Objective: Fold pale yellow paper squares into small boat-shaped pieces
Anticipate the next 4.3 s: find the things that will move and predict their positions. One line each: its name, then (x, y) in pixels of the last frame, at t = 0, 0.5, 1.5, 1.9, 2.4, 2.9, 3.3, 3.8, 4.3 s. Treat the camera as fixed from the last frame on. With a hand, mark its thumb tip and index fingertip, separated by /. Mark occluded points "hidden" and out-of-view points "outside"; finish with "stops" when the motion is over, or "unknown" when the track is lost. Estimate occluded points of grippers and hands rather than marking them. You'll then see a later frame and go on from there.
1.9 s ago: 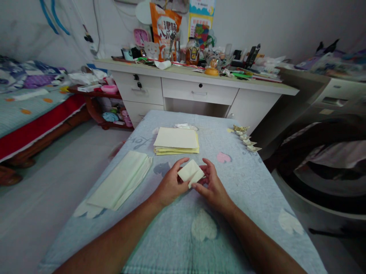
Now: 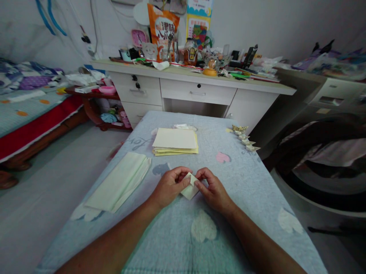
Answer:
left hand: (192, 179)/(192, 175) (192, 179)/(192, 180) (188, 181)/(188, 182) (190, 182)/(190, 182) (190, 189)/(193, 176) (193, 179)/(190, 184) (192, 178)/(191, 183) (189, 181)/(193, 183) (190, 193)/(197, 194)

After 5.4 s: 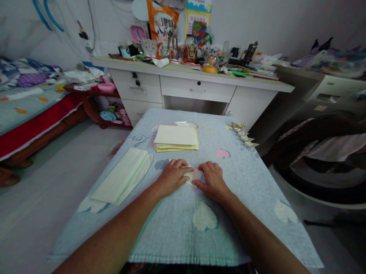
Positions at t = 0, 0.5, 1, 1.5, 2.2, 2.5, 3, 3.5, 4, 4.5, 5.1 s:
left hand: (188, 178)/(195, 170) (188, 178)/(194, 170) (188, 178)/(194, 170) (186, 185)/(196, 172) (191, 175)/(191, 178) (193, 178)/(192, 179) (194, 177)/(192, 180) (193, 177)/(191, 180) (192, 174)/(191, 178) (196, 179)/(192, 176) (191, 171)/(190, 175)
right hand: (194, 181)/(198, 171) (200, 174)/(203, 170) (203, 170)/(203, 170) (202, 182)/(195, 173) (198, 174)/(195, 173) (198, 174)/(197, 178) (198, 172)/(198, 178) (200, 172)/(200, 177) (202, 170)/(203, 176) (203, 168)/(203, 174) (204, 168)/(204, 174)

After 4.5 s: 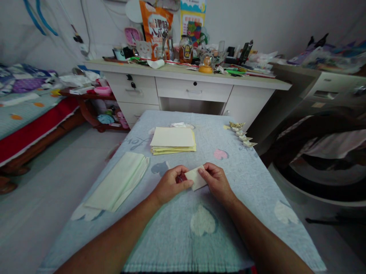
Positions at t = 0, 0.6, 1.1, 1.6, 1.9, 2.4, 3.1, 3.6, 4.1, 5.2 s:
small folded pale yellow paper: (196, 178) (196, 178) (195, 180) (190, 180) (189, 182) (186, 183) (192, 176) (191, 185) (189, 185) (191, 179)
left hand: (193, 182)/(189, 179) (188, 174)/(188, 178) (193, 180)/(191, 173) (191, 177)/(189, 176) (189, 174)/(187, 179) (186, 172)/(183, 176) (187, 181)/(189, 183) (191, 200)/(192, 196) (183, 181)/(186, 178) (189, 184)/(190, 184)
right hand: (200, 170)/(200, 176) (200, 170)/(201, 177) (198, 174)/(200, 179) (194, 178)/(197, 183) (194, 179)/(198, 185) (196, 179)/(199, 185) (202, 178)/(201, 178) (205, 186)/(193, 183) (199, 194)/(193, 186) (200, 182)/(197, 179)

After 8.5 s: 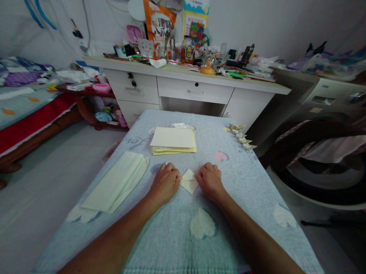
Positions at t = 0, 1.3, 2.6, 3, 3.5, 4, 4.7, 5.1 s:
left hand: (179, 177)/(179, 182) (186, 181)/(187, 179) (186, 177)/(184, 181) (185, 176)/(181, 181) (183, 176)/(178, 181) (183, 176)/(179, 179) (187, 177)/(192, 173) (188, 177)/(191, 173)

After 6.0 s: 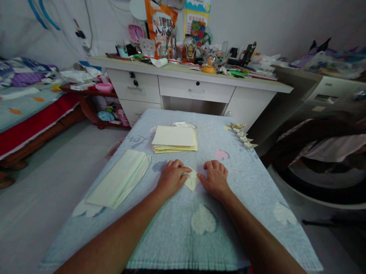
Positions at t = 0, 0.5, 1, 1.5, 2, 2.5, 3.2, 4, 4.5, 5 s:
small folded pale yellow paper: (192, 180) (192, 179) (190, 178) (191, 178) (192, 177) (193, 176) (199, 171) (197, 172) (193, 172) (193, 173)
left hand: (188, 176)/(192, 170) (188, 176)/(192, 171) (180, 176)/(184, 165) (189, 174)/(187, 167) (190, 175)/(194, 168) (191, 172)/(191, 174) (193, 172)/(189, 173) (189, 176)/(190, 176) (184, 178)/(186, 180) (187, 179)/(188, 180)
right hand: (200, 174)/(204, 168) (201, 171)/(204, 165) (196, 174)/(200, 158) (195, 176)/(197, 167) (192, 177)/(192, 173) (193, 178)/(193, 176) (198, 172)/(199, 172) (202, 177)/(195, 172) (201, 177)/(194, 175) (198, 179)/(194, 175)

